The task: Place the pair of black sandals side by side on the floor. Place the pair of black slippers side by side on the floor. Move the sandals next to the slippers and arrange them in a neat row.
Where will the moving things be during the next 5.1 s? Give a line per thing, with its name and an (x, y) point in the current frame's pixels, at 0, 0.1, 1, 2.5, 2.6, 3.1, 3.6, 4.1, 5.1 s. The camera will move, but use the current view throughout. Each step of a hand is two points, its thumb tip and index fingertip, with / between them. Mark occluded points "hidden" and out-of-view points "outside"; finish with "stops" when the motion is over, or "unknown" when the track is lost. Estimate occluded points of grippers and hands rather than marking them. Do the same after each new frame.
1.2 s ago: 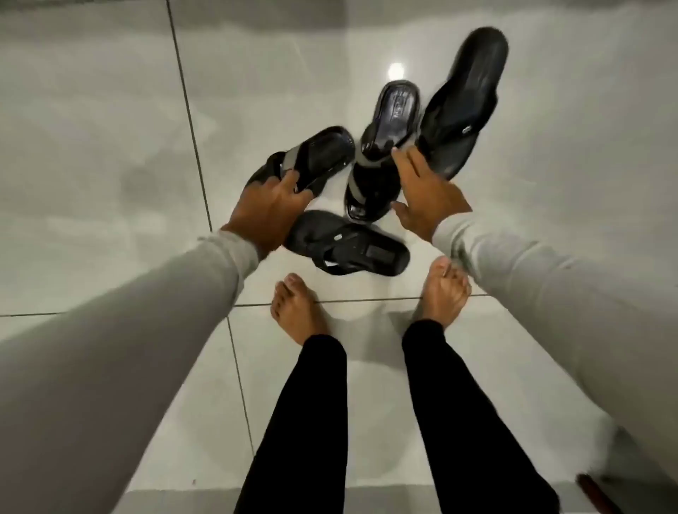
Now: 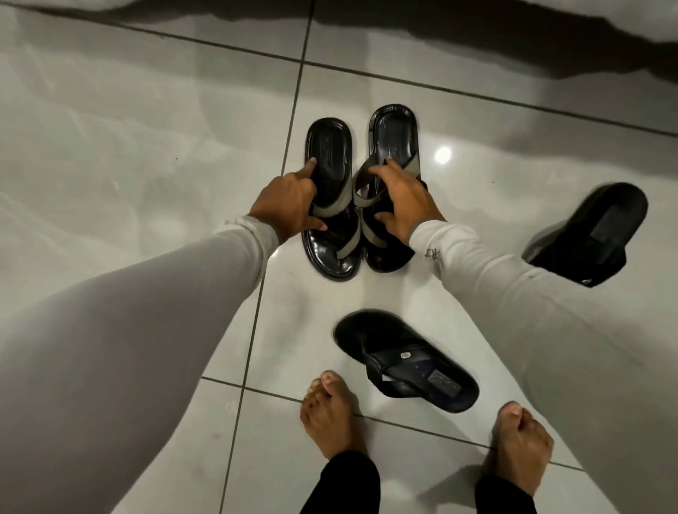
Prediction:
black sandal with grey straps: (331, 199) (332, 204) (315, 196) stops
black sandal with grey straps: (390, 188) (388, 192) (374, 201) stops
black flip-flop slipper: (406, 360) (406, 360) (406, 360) (516, 254) (528, 252) (644, 241) outside outside hidden
black flip-flop slipper: (588, 240) (588, 240) (588, 240) (592, 280) (602, 275) outside outside outside hidden
left hand: (322, 229)/(309, 199) (325, 234)/(320, 192) (387, 355)/(378, 330) (534, 276)/(516, 228) (550, 273)/(535, 226) outside/(672, 232) outside outside (303, 227)/(284, 177)
right hand: (382, 220)/(373, 173) (395, 224)/(401, 168) (504, 306)/(520, 266) (593, 323)/(595, 306) (607, 315)/(611, 299) outside outside outside (356, 233)/(387, 193)

